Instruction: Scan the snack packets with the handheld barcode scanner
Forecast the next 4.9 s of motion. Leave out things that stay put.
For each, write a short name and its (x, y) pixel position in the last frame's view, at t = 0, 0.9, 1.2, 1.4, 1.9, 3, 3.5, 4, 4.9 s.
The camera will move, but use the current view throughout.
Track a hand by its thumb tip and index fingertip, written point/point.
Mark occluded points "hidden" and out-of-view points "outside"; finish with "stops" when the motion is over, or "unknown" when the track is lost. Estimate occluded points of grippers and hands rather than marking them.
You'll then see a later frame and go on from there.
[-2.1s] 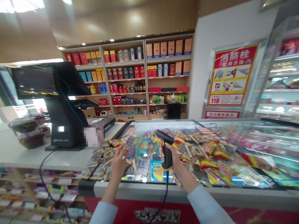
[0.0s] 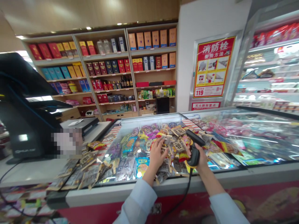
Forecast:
black and yellow barcode scanner: (195, 148) (148, 148) (128, 156) (126, 160) (125, 161) (125, 164) (127, 162) (127, 161) (126, 164)
tan-edged clear snack packet: (162, 146) (101, 145) (86, 157) (89, 158) (87, 156) (79, 155) (82, 155) stops
left hand: (167, 149)/(166, 140) (106, 144)/(108, 141) (93, 156)/(91, 150) (97, 159)/(91, 152) (86, 156)/(89, 148) (74, 161)/(78, 150) (75, 161)/(80, 151) (77, 160)/(82, 150) (78, 161)/(83, 149)
right hand: (194, 144)/(190, 145) (146, 143)/(145, 145) (126, 150)/(125, 153) (123, 153)/(121, 156) (123, 154)/(120, 157) (122, 157)/(120, 162) (125, 154)/(122, 159) (125, 155)/(122, 159) (123, 157)/(120, 161)

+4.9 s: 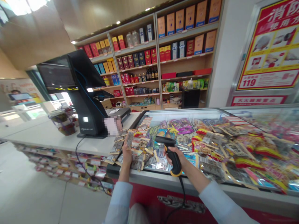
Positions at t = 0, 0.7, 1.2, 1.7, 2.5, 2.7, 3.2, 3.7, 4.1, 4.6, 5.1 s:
black and yellow barcode scanner: (172, 155) (172, 155) (173, 152) (212, 158) (282, 163) (275, 163) (275, 162) (275, 164) (273, 162) (271, 166) (283, 168)
tan-edged clear snack packet: hidden hidden hidden hidden (214, 143) (211, 143) (211, 141) (209, 140) (210, 141) (209, 142) (206, 139)
left hand: (127, 144)/(128, 134) (127, 144)/(129, 135) (128, 143)/(126, 134) (155, 138)/(152, 128) (218, 152)/(216, 135) (219, 150)/(219, 138) (218, 146)/(219, 136) (214, 145)/(216, 136) (217, 147)/(217, 137) (218, 147)/(217, 137) (207, 139)/(206, 132)
right hand: (169, 148)/(165, 151) (169, 147)/(166, 151) (171, 144)/(167, 147) (209, 148)/(203, 150) (277, 154)/(267, 155) (272, 154)/(263, 156) (271, 153)/(261, 154) (271, 155)/(260, 153) (272, 154)/(259, 153) (270, 157)/(260, 158) (285, 159)/(269, 156)

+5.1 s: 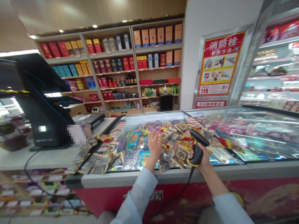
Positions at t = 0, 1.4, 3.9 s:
black and yellow barcode scanner: (198, 149) (137, 152) (138, 152)
tan-edged clear snack packet: (159, 136) (109, 148) (105, 147)
left hand: (159, 136)/(160, 131) (114, 151)/(109, 145) (101, 146)/(104, 143)
right hand: (198, 143)/(193, 143) (135, 145)/(133, 147) (137, 145)/(135, 149)

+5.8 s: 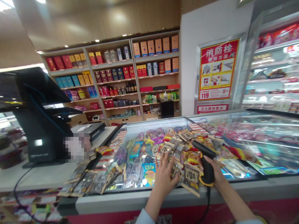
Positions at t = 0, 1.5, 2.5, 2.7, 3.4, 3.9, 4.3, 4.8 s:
black and yellow barcode scanner: (207, 164) (166, 160) (132, 164) (130, 167) (129, 169) stops
tan-edged clear snack packet: (165, 152) (105, 160) (81, 173) (79, 173) (85, 163) (86, 161) stops
left hand: (177, 174)/(175, 157) (113, 161)/(107, 151) (83, 171)/(72, 171) (84, 170)/(73, 171) (93, 166)/(88, 159) (96, 166)/(95, 160) stops
right hand: (203, 157)/(200, 157) (164, 153)/(160, 154) (130, 158)/(127, 161) (128, 160)/(125, 164) (126, 162)/(124, 167) stops

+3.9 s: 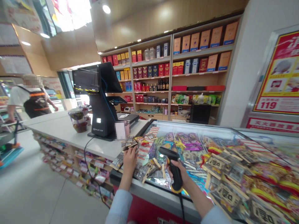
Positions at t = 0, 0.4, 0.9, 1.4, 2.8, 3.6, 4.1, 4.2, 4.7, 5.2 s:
black and yellow barcode scanner: (174, 169) (174, 168) (174, 169) (174, 170) outside (296, 203) outside outside outside outside
tan-edged clear snack packet: hidden hidden hidden hidden (220, 179) (220, 167) (227, 181) (226, 180) (227, 183) (226, 186)
left hand: (137, 152)/(137, 146) (138, 151)/(137, 147) (138, 151)/(137, 147) (138, 151)/(137, 147) (222, 183)/(217, 170) (242, 194)/(239, 173) (233, 188)/(227, 169) (231, 187)/(226, 169) (229, 184)/(226, 171) (226, 182)/(225, 174)
right hand: (171, 160)/(167, 166) (171, 160)/(167, 167) (171, 161)/(167, 167) (171, 161)/(168, 166) outside/(289, 188) (291, 190)/(280, 189) (295, 192)/(283, 190) (296, 193)/(283, 189) outside/(292, 193) outside

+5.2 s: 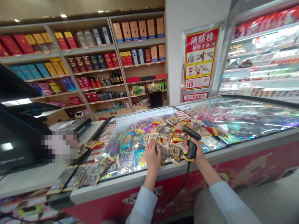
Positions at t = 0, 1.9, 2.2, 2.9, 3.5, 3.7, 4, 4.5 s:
black and yellow barcode scanner: (192, 145) (127, 161) (126, 162) (126, 165) (126, 165) (130, 159) (152, 146) (191, 135)
tan-edged clear snack packet: (158, 149) (104, 152) (99, 152) (95, 152) (95, 152) (96, 152) hidden hidden
left hand: (157, 147)/(158, 142) (99, 150)/(104, 147) (91, 150)/(101, 146) (90, 152)/(94, 146) (87, 152)/(94, 146) (91, 149)/(97, 146) (125, 140)/(124, 136) (169, 133)/(165, 124)
right hand: (191, 139)/(188, 138) (123, 155)/(121, 159) (124, 156)/(121, 160) (121, 159)/(120, 165) (122, 158)/(120, 163) (127, 152)/(125, 156) (149, 140)/(146, 142) (191, 129)/(187, 132)

